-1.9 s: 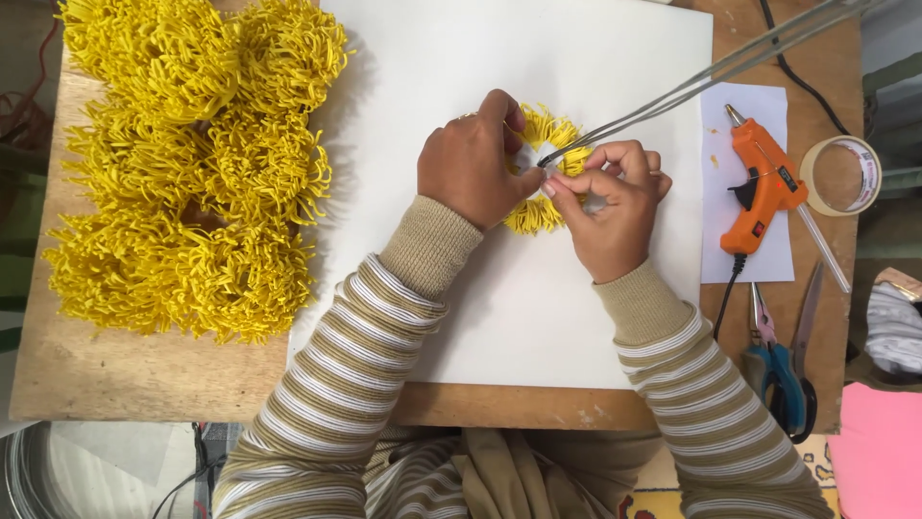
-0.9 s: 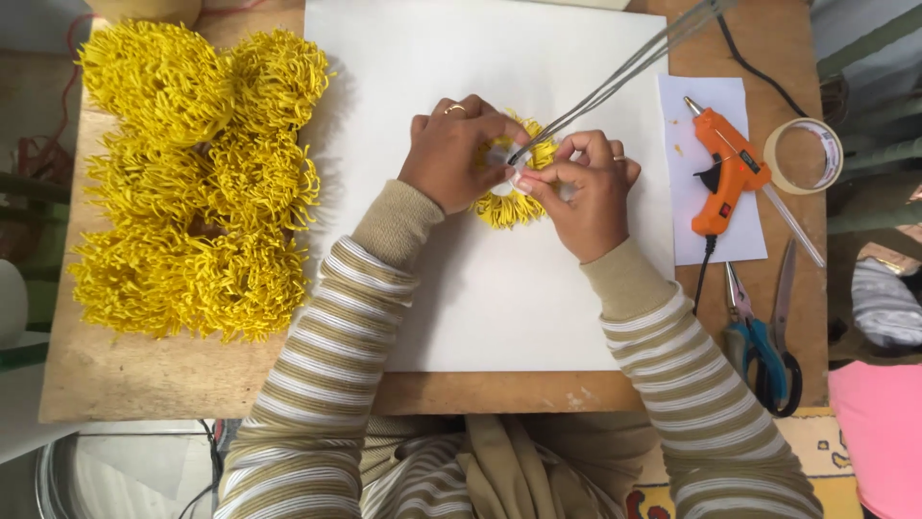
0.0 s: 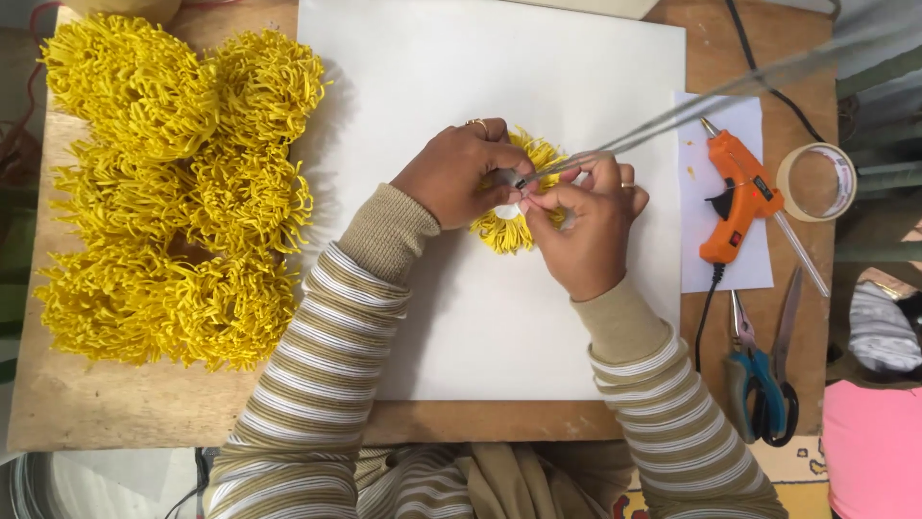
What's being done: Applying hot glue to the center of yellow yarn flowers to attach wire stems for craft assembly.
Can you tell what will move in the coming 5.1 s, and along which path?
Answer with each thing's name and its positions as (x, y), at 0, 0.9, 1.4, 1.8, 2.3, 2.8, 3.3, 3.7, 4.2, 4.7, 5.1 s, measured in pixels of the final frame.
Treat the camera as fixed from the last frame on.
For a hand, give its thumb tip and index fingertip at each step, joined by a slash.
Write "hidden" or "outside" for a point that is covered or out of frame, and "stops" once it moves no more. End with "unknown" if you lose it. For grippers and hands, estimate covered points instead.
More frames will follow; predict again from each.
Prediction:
yellow yarn flower with wire stem: (514, 189) (513, 188) (516, 190) (519, 190) (518, 190) (531, 198) stops
orange hot glue gun: (743, 185) (743, 185) (743, 185) (743, 185) (743, 185) (754, 191) (798, 203) (665, 251) (638, 243) (634, 238) (631, 243)
left hand: (517, 196)/(529, 177) (517, 203)/(530, 165) (526, 203)/(533, 176) (531, 200)/(538, 195) (528, 196)/(541, 194) (555, 235)/(542, 229) (549, 203)/(532, 217) (529, 204)/(528, 203) (526, 201)/(531, 201) stops
right hand: (527, 203)/(534, 205) (519, 199)/(528, 194) (574, 198)/(581, 172) (759, 216)/(757, 208) (728, 229)/(736, 229) (741, 231)/(742, 261) (763, 254)/(758, 240) (644, 322)/(629, 264) (624, 271)/(612, 272) (622, 268)/(602, 269) (613, 277)/(602, 280)

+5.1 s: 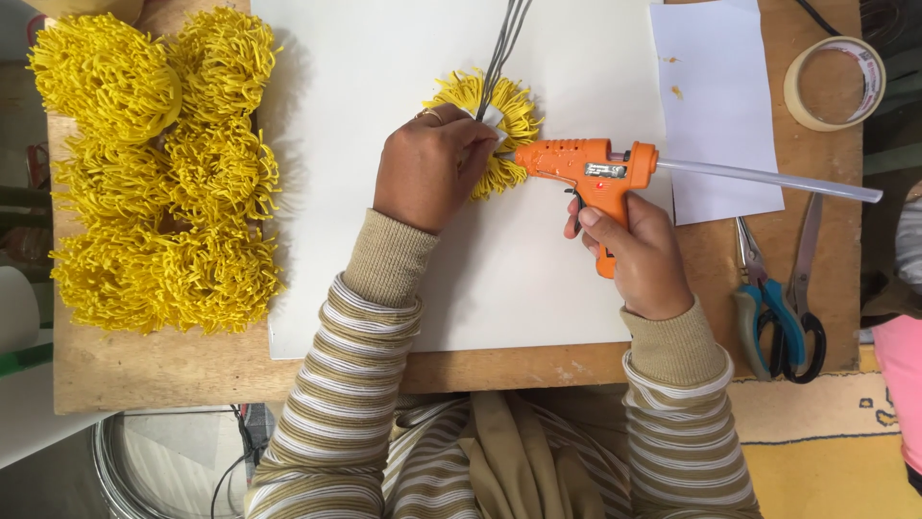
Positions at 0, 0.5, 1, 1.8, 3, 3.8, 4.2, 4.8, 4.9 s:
orange hot glue gun: (596, 170) (602, 168) (602, 166) (590, 181) (587, 193) (585, 191) (582, 190) (596, 183) (596, 184)
right hand: (582, 209)/(574, 215) (590, 203)/(576, 208) (590, 203)/(578, 211) (578, 217)/(568, 216) (584, 232)/(581, 231) (573, 226)/(566, 219) (570, 228)/(565, 218) (582, 221)/(575, 217) (583, 223)/(576, 219)

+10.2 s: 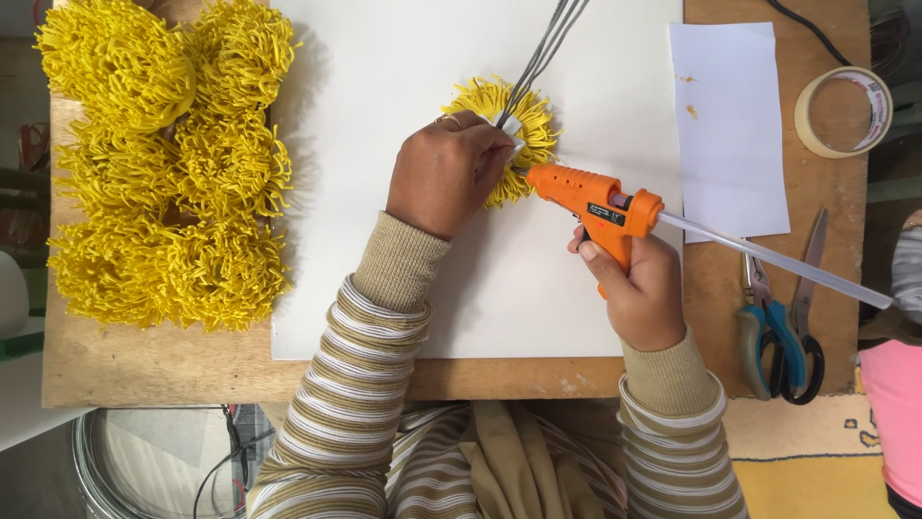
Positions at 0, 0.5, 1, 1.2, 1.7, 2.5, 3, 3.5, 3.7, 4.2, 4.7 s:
orange hot glue gun: (601, 208) (760, 159) (761, 145) stops
left hand: (499, 146)/(503, 139) (507, 153)/(512, 150) (496, 158)/(503, 151) (466, 156)/(472, 153) (485, 133)/(505, 109) (483, 151)/(500, 118) (482, 151)/(502, 114) (483, 151)/(500, 119) (491, 150)/(505, 114) (485, 155)/(495, 126) (489, 160)/(490, 136)
right hand: (587, 244)/(582, 234) (757, 198)/(725, 177) (754, 164)/(755, 219) (764, 175)/(768, 192) (532, 163)/(531, 153) (518, 172)/(521, 167) (515, 166)/(519, 156) (549, 158)/(551, 139) (530, 164)/(531, 149) (524, 164)/(529, 165) (523, 163)/(528, 163)

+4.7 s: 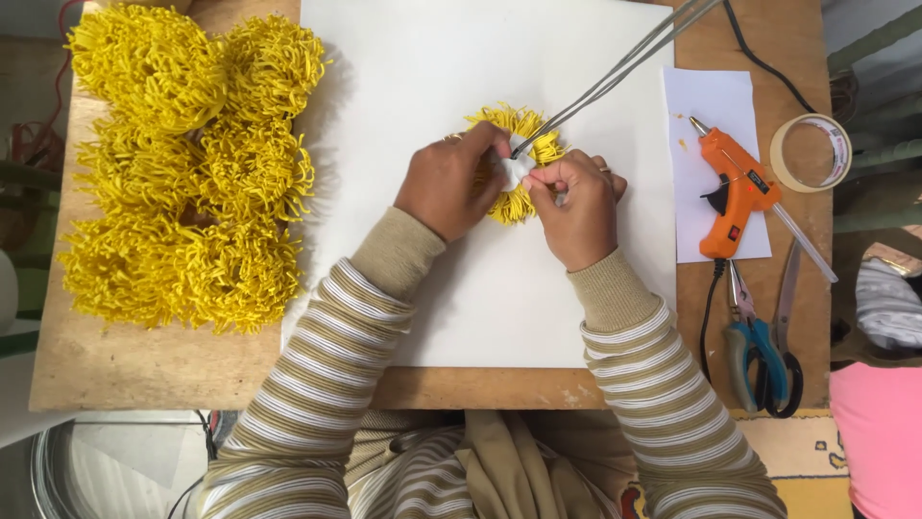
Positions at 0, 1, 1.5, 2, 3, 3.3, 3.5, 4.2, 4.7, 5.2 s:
left hand: (501, 178)/(504, 155) (523, 173)/(513, 176) (519, 177)/(511, 176) (519, 176)/(514, 174) (523, 174)/(508, 182) (522, 174)/(507, 182) (524, 174)/(507, 182) (518, 183)/(509, 180) stops
right hand: (531, 183)/(535, 183) (558, 194)/(540, 178) (533, 164)/(530, 156) (533, 166)/(532, 163) (533, 167)/(540, 173) (534, 168)/(543, 173) (534, 167)/(544, 173) (538, 169)/(544, 173) (530, 168)/(536, 168) (529, 168)/(537, 170)

